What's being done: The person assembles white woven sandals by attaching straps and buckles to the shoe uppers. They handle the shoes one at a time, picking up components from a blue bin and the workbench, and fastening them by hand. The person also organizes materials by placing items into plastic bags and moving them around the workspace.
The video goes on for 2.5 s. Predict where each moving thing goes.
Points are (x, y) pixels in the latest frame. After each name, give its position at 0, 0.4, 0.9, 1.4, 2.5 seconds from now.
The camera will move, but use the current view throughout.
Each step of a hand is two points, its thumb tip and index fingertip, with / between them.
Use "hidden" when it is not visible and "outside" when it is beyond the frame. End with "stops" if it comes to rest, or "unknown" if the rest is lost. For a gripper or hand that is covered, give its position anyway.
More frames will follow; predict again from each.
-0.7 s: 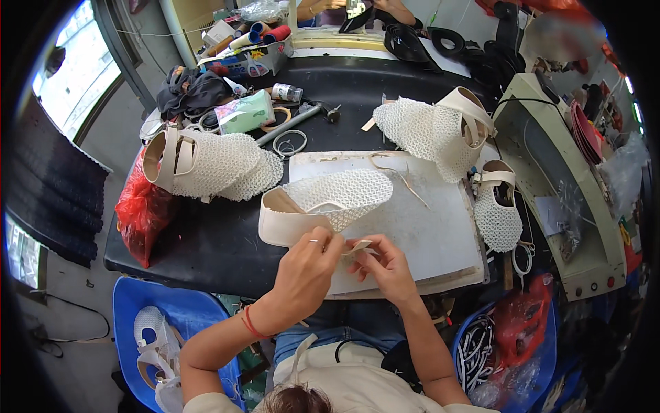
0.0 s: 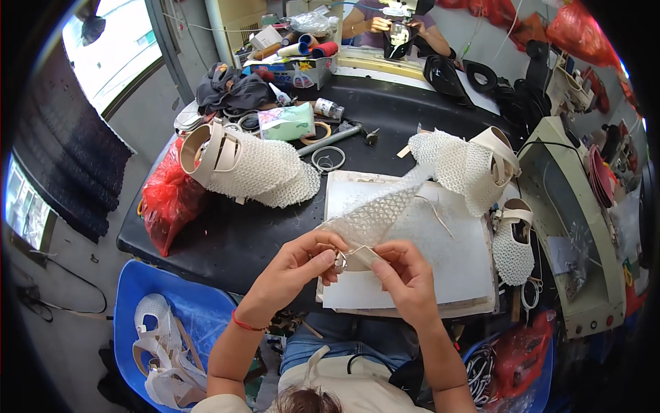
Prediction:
white woven sandal upper with strap: (363, 225) (369, 226) (367, 224) (353, 228) (348, 210)
left hand: (332, 253)/(343, 247) (345, 257)/(357, 250) (356, 255)/(369, 243) (374, 256)/(379, 246) (365, 270)/(372, 240)
right hand: (375, 264)/(373, 254) (373, 266)/(368, 257) (368, 260)/(365, 248) (383, 252)/(384, 243) (390, 272)/(390, 246)

